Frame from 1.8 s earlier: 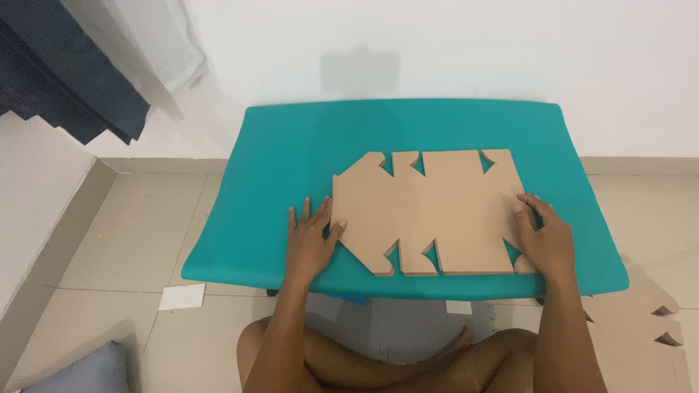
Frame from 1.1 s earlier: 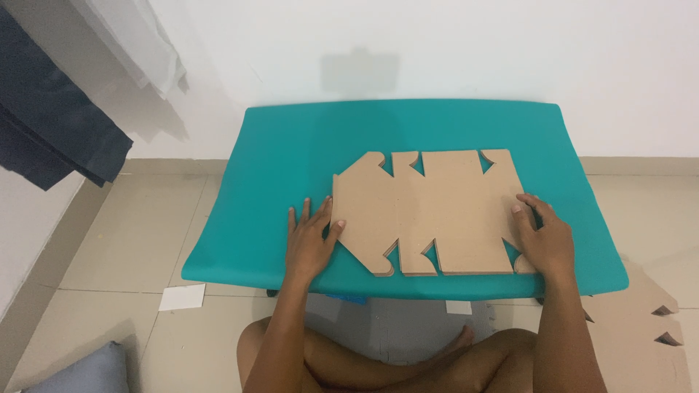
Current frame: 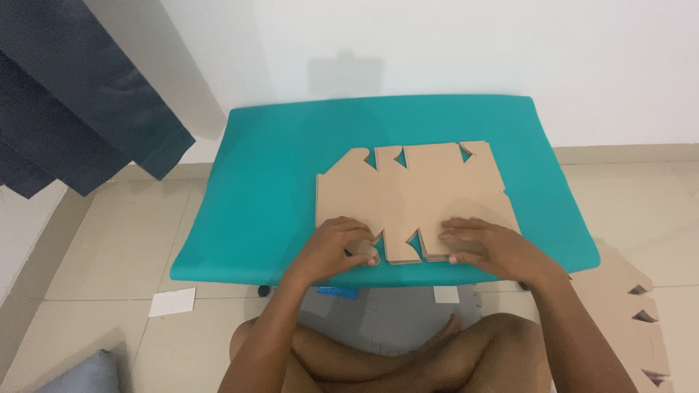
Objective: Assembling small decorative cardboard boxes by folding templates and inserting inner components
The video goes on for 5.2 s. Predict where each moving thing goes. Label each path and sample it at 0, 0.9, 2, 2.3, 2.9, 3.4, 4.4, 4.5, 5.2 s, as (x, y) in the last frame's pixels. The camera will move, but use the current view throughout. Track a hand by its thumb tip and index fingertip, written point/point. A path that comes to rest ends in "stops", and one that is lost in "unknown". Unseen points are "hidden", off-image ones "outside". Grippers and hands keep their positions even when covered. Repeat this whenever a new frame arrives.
folding cardboard box with red sides: (415, 202) (421, 193) (412, 181) (409, 181) (406, 176) (405, 180) (410, 178) (410, 177) (439, 178)
left hand: (371, 261)/(372, 242) (380, 225)/(384, 221) (377, 207)/(381, 204) (395, 199)/(394, 197) (393, 209)/(397, 203) (386, 200)/(389, 194) (403, 206)/(406, 199) (402, 203)/(406, 202) (392, 226)/(399, 189)
right hand: (450, 259)/(443, 235) (469, 210)/(461, 205) (466, 192)/(456, 189) (421, 202)/(411, 200) (412, 201)/(403, 203) (460, 215)/(455, 212) (428, 205)/(423, 202) (430, 205)/(424, 202) (392, 203)/(394, 164)

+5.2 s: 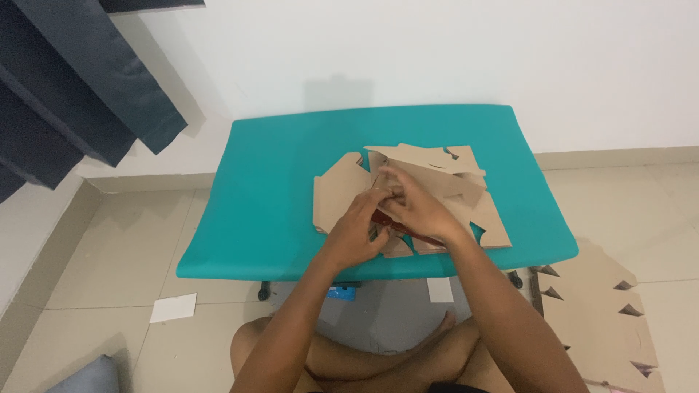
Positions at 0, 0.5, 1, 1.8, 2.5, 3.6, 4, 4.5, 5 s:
folding cardboard box with red sides: (426, 183) (404, 199) (387, 190) (377, 184) (385, 190) (384, 188) (381, 178) (381, 184) (397, 193)
left hand: (383, 229)/(389, 194) (367, 228)/(378, 202) (354, 227)/(355, 224) (359, 207)/(356, 204) (370, 215)/(375, 211) (375, 215)/(377, 214) (352, 197)/(362, 182) (362, 209)/(355, 185) (350, 145)/(328, 132)
right hand: (382, 207)/(383, 171) (414, 241)/(405, 230) (419, 226)/(409, 223) (399, 202)/(389, 206) (433, 227)/(417, 227) (413, 231)/(404, 203) (424, 225)/(412, 215) (453, 196)/(439, 199) (479, 152)/(461, 144)

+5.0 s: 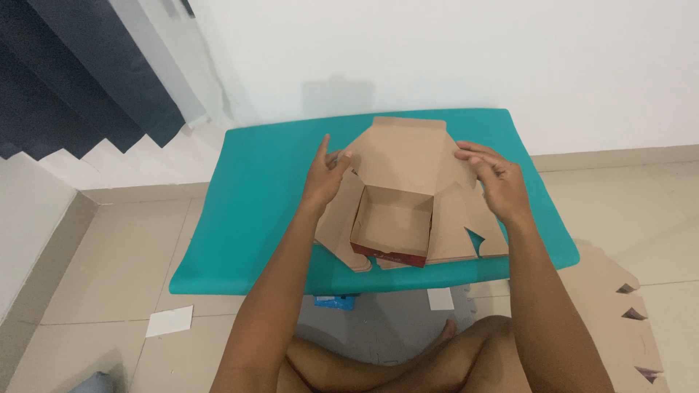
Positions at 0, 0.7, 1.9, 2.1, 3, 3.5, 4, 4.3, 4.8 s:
folding cardboard box with red sides: (395, 202) (387, 212) (395, 221) (396, 221) (392, 217) (381, 211) (289, 156) (265, 140) (252, 136)
left hand: (348, 154)/(326, 141) (338, 195)/(338, 185) (362, 210)/(365, 191) (364, 213)/(369, 197) (366, 239)/(369, 217) (364, 228)/(348, 199) (275, 164)/(259, 155) (252, 153)/(239, 150) (238, 148)/(219, 143)
right hand: (477, 161)/(459, 152) (445, 187)/(446, 172) (438, 217)/(428, 194) (434, 226)/(425, 205) (424, 248)/(416, 232) (406, 223)/(425, 191) (313, 163)/(326, 147) (282, 141)/(292, 129) (270, 135)/(287, 124)

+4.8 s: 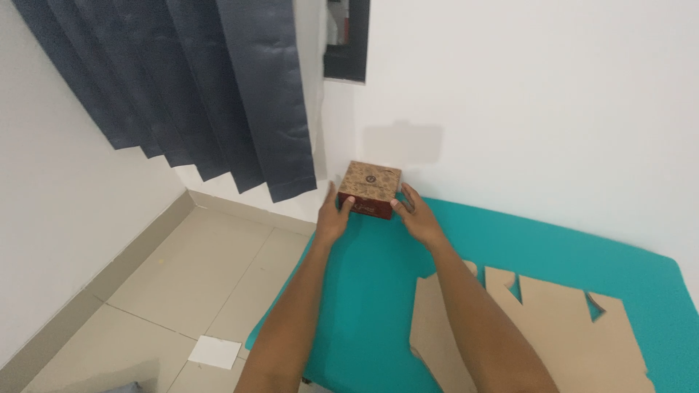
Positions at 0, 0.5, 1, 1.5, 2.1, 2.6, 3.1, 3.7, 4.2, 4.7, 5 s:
folding cardboard box with red sides: (522, 333) (522, 333) (536, 342) (540, 338) (546, 331) (543, 327) (535, 327) (540, 329) stops
left hand: (351, 195)/(332, 184) (419, 307)/(402, 278) (467, 385)/(474, 349) (469, 363)/(470, 346) (483, 325)/(478, 319) (487, 328)/(486, 324) (491, 327)/(489, 326) (494, 324)/(494, 322) (503, 331)/(505, 325) (501, 332)/(503, 326) (504, 337)/(507, 332)
right hand: (390, 197)/(404, 187) (555, 355)/(556, 326) (550, 380)/(539, 371) (571, 363)/(556, 350) (529, 347)/(513, 337) (524, 339)/(509, 330) outside/(577, 385) (552, 345)/(550, 338) (550, 345)/(543, 334) (558, 343)/(555, 338) (550, 351)/(532, 335)

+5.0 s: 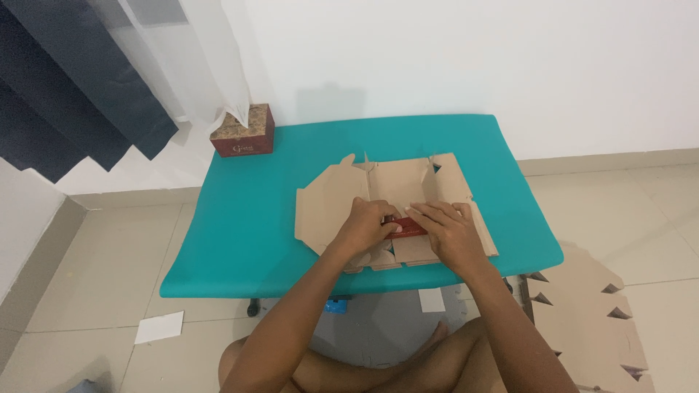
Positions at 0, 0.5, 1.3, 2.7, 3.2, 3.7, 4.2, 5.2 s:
folding cardboard box with red sides: (393, 195) (423, 184) (394, 198) (384, 189) (386, 191) (387, 196) stops
left hand: (394, 227)/(397, 222) (385, 199)/(393, 195) (366, 227)/(368, 224) (354, 207)/(350, 204) (363, 221)/(359, 217) (371, 219)/(374, 219) (375, 222)/(376, 221) (370, 205)/(370, 195)
right hand: (426, 222)/(410, 215) (400, 226)/(399, 223) (423, 246)/(409, 226) (390, 201)/(382, 205) (393, 212)/(382, 215) (419, 232)/(412, 229) (399, 222)/(393, 218) (426, 206)/(420, 209)

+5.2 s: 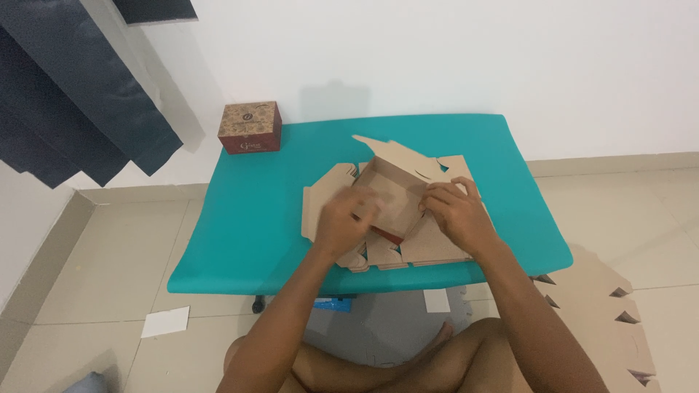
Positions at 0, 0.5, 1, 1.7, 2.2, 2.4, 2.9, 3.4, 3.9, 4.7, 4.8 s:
folding cardboard box with red sides: (395, 194) (388, 199) (396, 188) (395, 193) (396, 192) (397, 191) (393, 192) (266, 133) (249, 106) (234, 98) (234, 98)
left hand: (374, 204)/(374, 194) (346, 150)/(334, 151) (351, 180)/(350, 173) (365, 198)/(358, 186) (371, 192)/(371, 181) (368, 206)/(374, 197) (370, 208)/(358, 186) (238, 145)/(231, 138) (235, 118)/(225, 111) (301, 188)/(303, 170) (351, 256)/(354, 228)
right hand: (431, 205)/(424, 208) (445, 175)/(464, 162) (440, 180)/(440, 163) (430, 194)/(429, 170) (426, 193)/(422, 179) (424, 203)/(420, 191) (429, 197)/(436, 180) (299, 136)/(310, 127) (276, 109)/(288, 99) (355, 198)/(356, 175) (390, 262)/(379, 223)

